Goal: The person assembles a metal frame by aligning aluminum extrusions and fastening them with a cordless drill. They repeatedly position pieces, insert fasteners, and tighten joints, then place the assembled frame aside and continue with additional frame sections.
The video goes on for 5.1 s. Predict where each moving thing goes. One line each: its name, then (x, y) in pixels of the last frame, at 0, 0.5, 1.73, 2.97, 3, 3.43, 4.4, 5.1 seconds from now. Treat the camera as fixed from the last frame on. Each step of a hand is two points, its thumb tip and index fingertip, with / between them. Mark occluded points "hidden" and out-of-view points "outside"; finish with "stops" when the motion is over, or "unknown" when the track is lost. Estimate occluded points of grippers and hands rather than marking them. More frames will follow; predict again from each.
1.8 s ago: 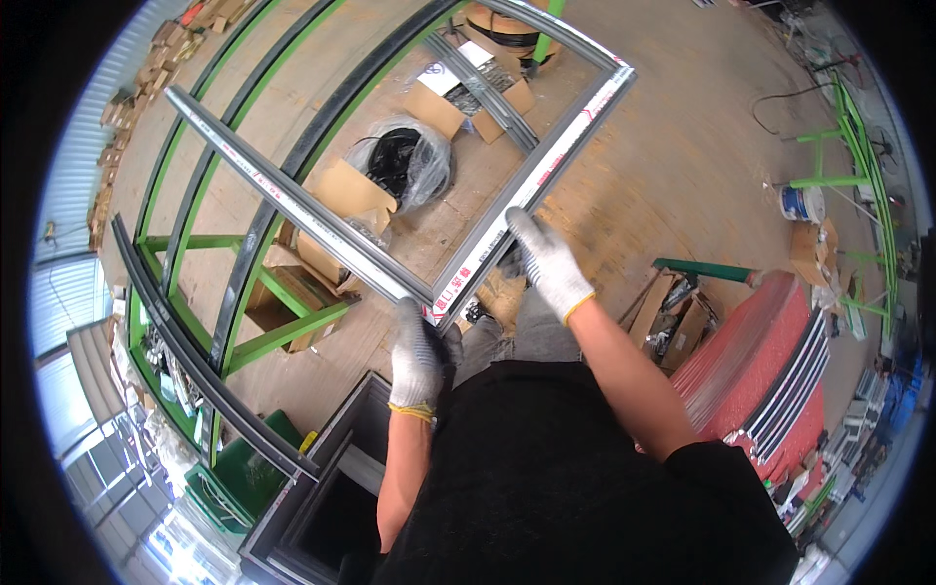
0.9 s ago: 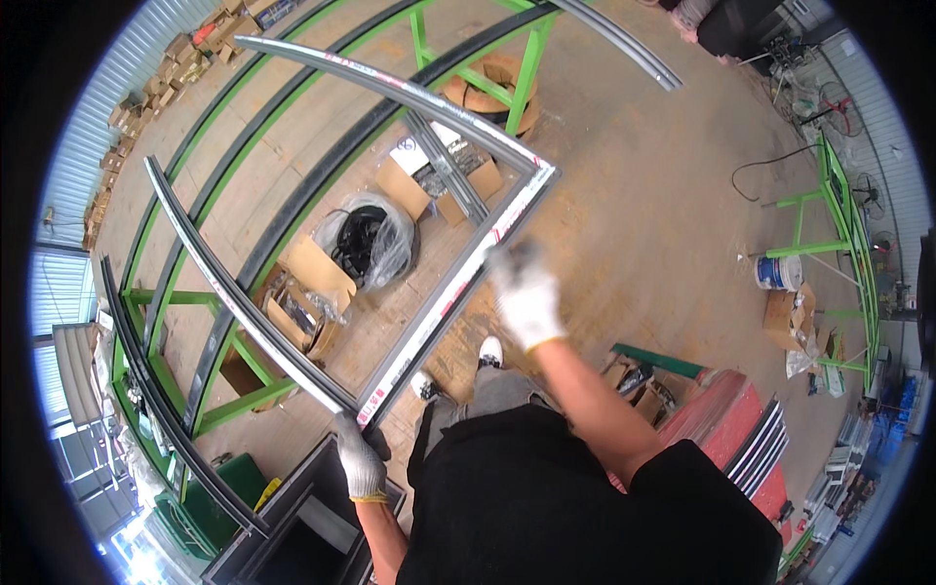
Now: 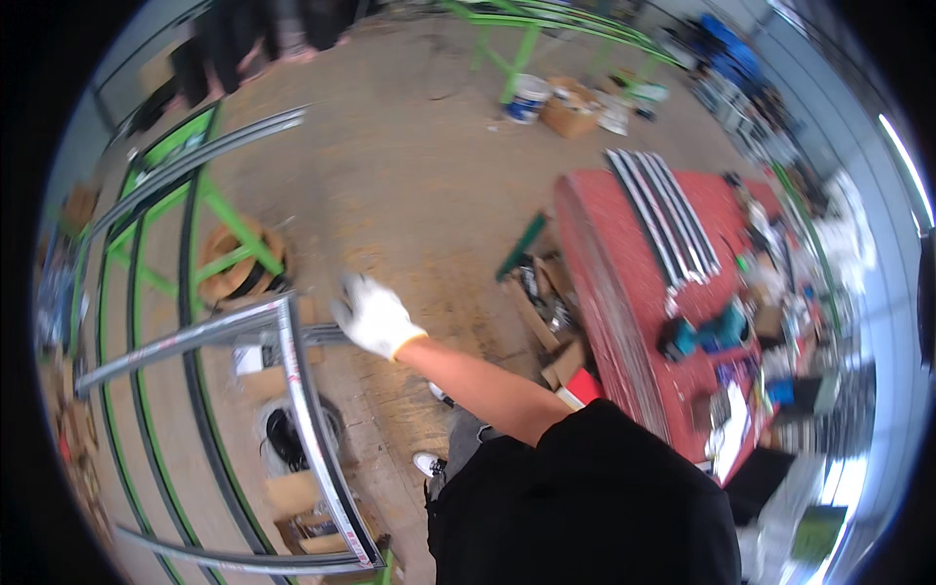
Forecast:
teal cordless drill: (705, 333) (705, 333) (705, 333) (705, 333) (705, 333) (702, 317) (477, 222) (330, 198)
handful of small screws: hidden hidden (693, 392) (582, 432) (583, 430) hidden hidden (336, 315)
left hand: outside (393, 472)/(388, 438) (553, 437)/(547, 431) (577, 408)/(592, 412) (578, 407)/(592, 412) (513, 408)/(514, 399) (367, 330)/(370, 325) (304, 351)/(311, 324)
right hand: (337, 302)/(346, 289) (648, 416)/(648, 410) (699, 396)/(695, 398) (646, 415)/(638, 408) (651, 408)/(643, 401) (676, 317)/(688, 312) (469, 244)/(464, 227) (368, 223)/(347, 229)

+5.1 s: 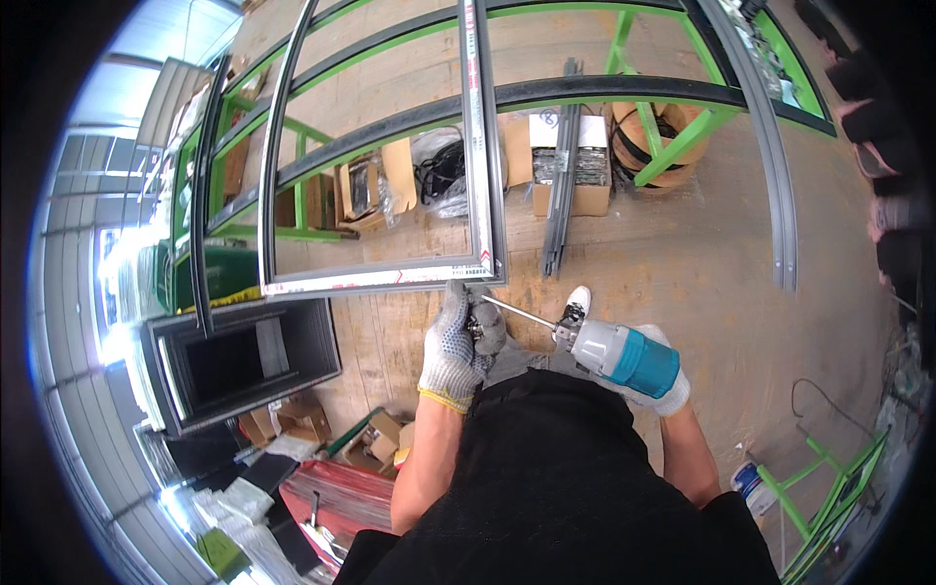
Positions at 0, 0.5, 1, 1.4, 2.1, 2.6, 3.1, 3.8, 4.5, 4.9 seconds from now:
U-shaped aluminum frame: (377, 279) (377, 279) (379, 278) (377, 279) (378, 278) (375, 279) (375, 277) (419, 279) stops
teal cordless drill: (617, 355) (629, 331) (614, 281) (605, 267) (608, 255) (607, 257) (611, 254) (641, 301) (491, 429) (434, 425)
handful of small screws: (478, 328) (498, 342) (482, 316) (494, 302) (509, 303) hidden hidden hidden (387, 272) (400, 297)
left hand: (446, 282)/(477, 293) (485, 299)/(506, 309) (450, 282)/(479, 292) (460, 271)/(485, 283) (479, 270)/(500, 281) (481, 272)/(501, 284) (476, 271)/(501, 283) (433, 293)/(446, 284) (400, 247)/(419, 253) (424, 267)/(429, 288)
right hand: (587, 377)/(589, 351) (612, 358)/(603, 333) (595, 307)/(588, 263) (584, 295)/(574, 265) (596, 280)/(585, 256) (594, 286)/(581, 251) (598, 283)/(588, 254) (610, 316)/(620, 284) (480, 399)/(494, 393) (416, 397)/(441, 396)

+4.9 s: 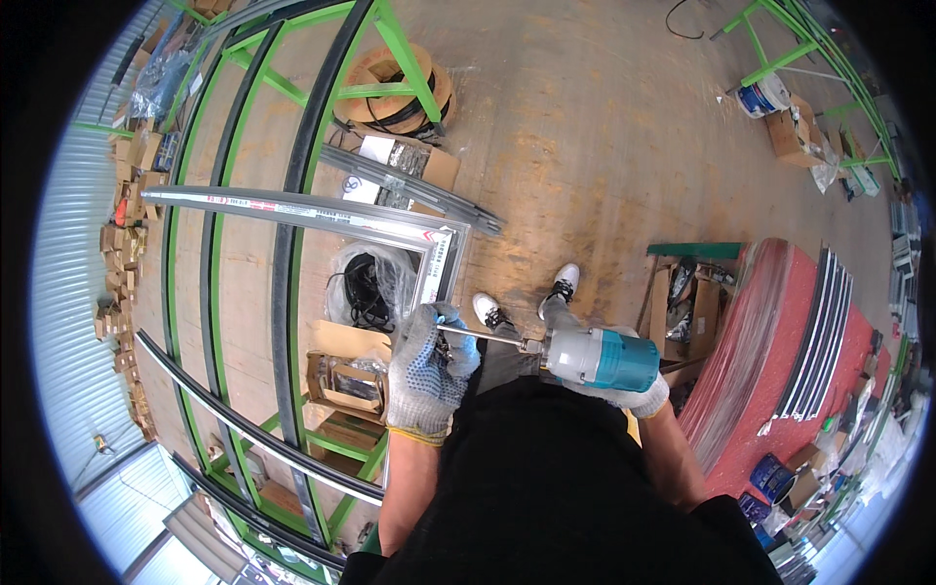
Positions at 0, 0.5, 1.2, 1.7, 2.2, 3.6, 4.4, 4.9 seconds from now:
U-shaped aluminum frame: (427, 295) (427, 295) (419, 357) (419, 358) (422, 360) (430, 346) stops
teal cordless drill: (600, 360) (587, 349) (535, 327) (535, 328) (540, 318) (586, 330) (589, 331) (602, 332)
left hand: (418, 308)/(444, 312) (398, 302)/(419, 319) (397, 215)/(412, 226) (399, 219)/(411, 227) (405, 219)/(416, 228) (416, 221)/(423, 225) (395, 225)/(411, 225) (407, 222)/(423, 235)
right hand: (566, 380)/(573, 349) (558, 368)/(558, 345) (515, 353)/(517, 318) (512, 351)/(515, 319) (519, 340)/(519, 304) (558, 353)/(563, 324) (559, 352)/(561, 320) (574, 346)/(578, 324)

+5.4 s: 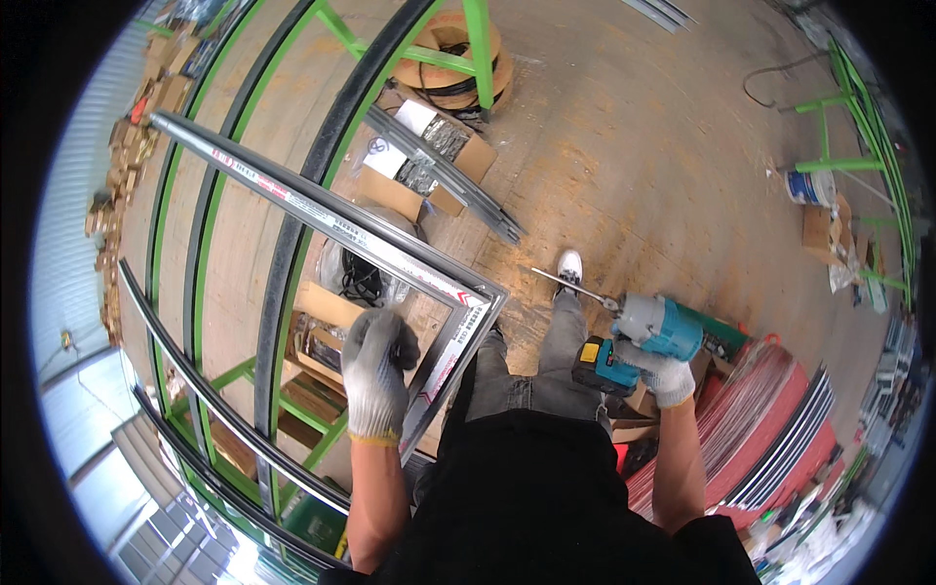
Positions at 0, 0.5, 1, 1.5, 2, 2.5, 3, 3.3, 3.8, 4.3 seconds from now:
U-shaped aluminum frame: (421, 412) (421, 412) (409, 415) (404, 426) (406, 430) (417, 426) (430, 400) (438, 398) (420, 415) (476, 297)
teal cordless drill: (646, 336) (576, 226) (555, 216) (524, 201) (530, 182) (545, 134) (611, 181) (619, 255) (641, 343) (664, 404)
left hand: (384, 310)/(398, 323) (465, 366)/(494, 359) (458, 336)/(467, 334) (459, 338)/(470, 339) (469, 322)/(475, 319) (466, 351)/(475, 336) (390, 534)/(393, 525) (342, 486)/(360, 480) (356, 488)/(380, 497) (432, 427)/(460, 422)
right hand: (618, 350)/(623, 319) (579, 263)/(560, 234) (565, 249)/(547, 241) (538, 211)/(504, 206) (548, 211)/(508, 203) (553, 160)/(527, 146) (600, 197)/(587, 176) (600, 262)/(593, 237) (623, 333)/(627, 312) (648, 397)/(660, 378)

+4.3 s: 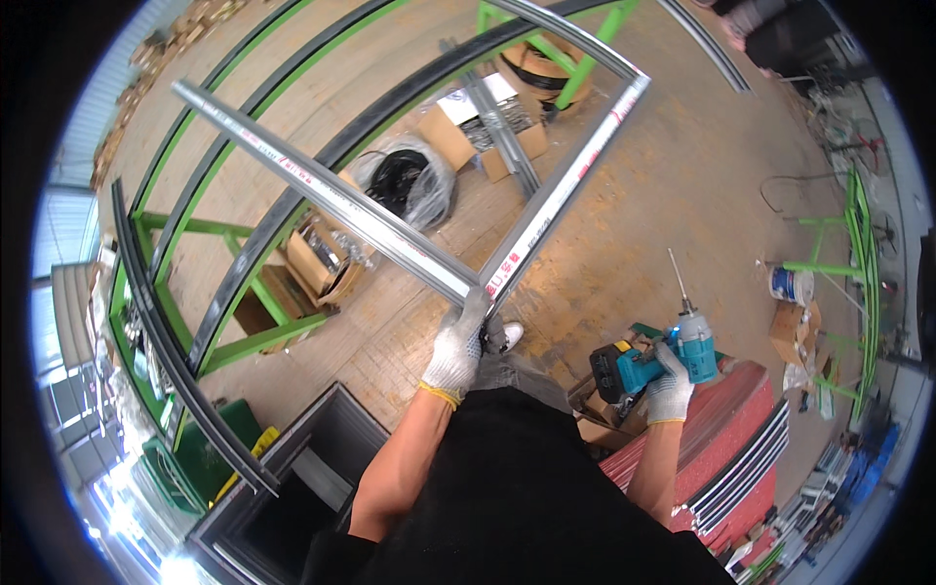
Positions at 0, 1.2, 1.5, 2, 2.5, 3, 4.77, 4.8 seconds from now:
teal cordless drill: (670, 357) (610, 385) (607, 395) (599, 400) (593, 399) (578, 339) (598, 338) (599, 338)
handful of small screws: hidden (503, 384) hidden hidden hidden (467, 311) hidden hidden
left hand: (475, 286)/(494, 302) (499, 351)/(517, 352) (483, 335)/(492, 328) (476, 336)/(483, 323) (484, 345)/(486, 344) (456, 267)/(474, 285) (494, 275)/(502, 296) (494, 276)/(502, 296)
right hand: (658, 345)/(670, 332) (578, 394)/(598, 365) (576, 406)/(591, 378) (570, 409)/(582, 389) (581, 415)/(586, 382) (557, 353)/(571, 315) (569, 348)/(577, 329) (569, 348)/(578, 328)

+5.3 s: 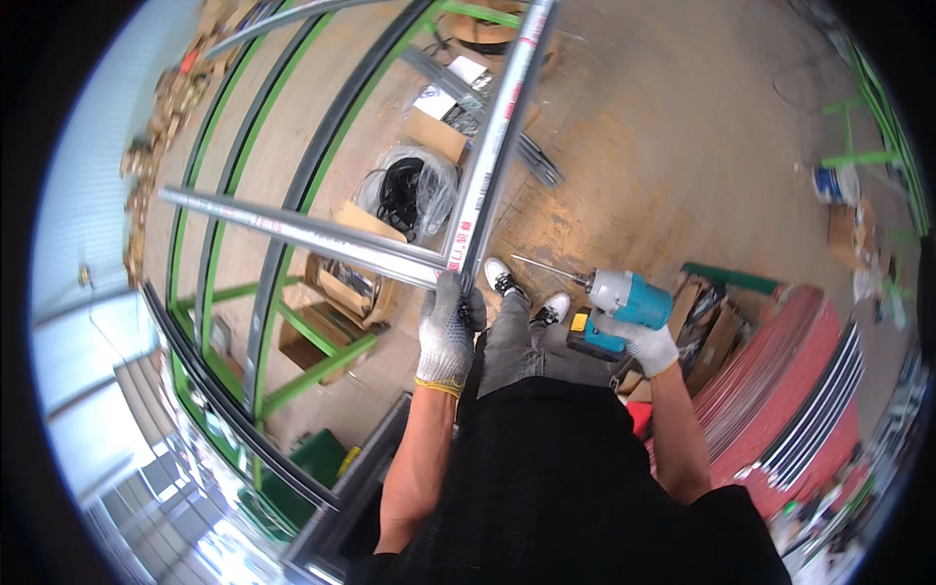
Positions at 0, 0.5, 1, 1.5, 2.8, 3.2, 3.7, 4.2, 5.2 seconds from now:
U-shaped aluminum frame: (497, 129) (505, 132) (505, 132) (505, 132) (542, 122) (551, 124) (544, 112) (544, 117) (541, 123)
teal cordless drill: (623, 306) (624, 343) (568, 421) (451, 414) (458, 366) (450, 341) (443, 339) (452, 337) (450, 355)
left hand: (442, 270)/(464, 286) (398, 302)/(414, 304) (366, 230)/(386, 234) (432, 237)/(433, 263) (538, 189)/(534, 199) (551, 201)/(541, 207) (550, 181)/(538, 192) (548, 195)/(543, 192) (541, 202)/(536, 200)
right hand: (597, 323)/(605, 287) (601, 347)/(616, 319) (542, 395)/(570, 383) (429, 394)/(448, 386) (440, 358)/(470, 351) (439, 333)/(460, 326) (430, 332)/(451, 323) (437, 327)/(458, 320) (444, 343)/(465, 328)

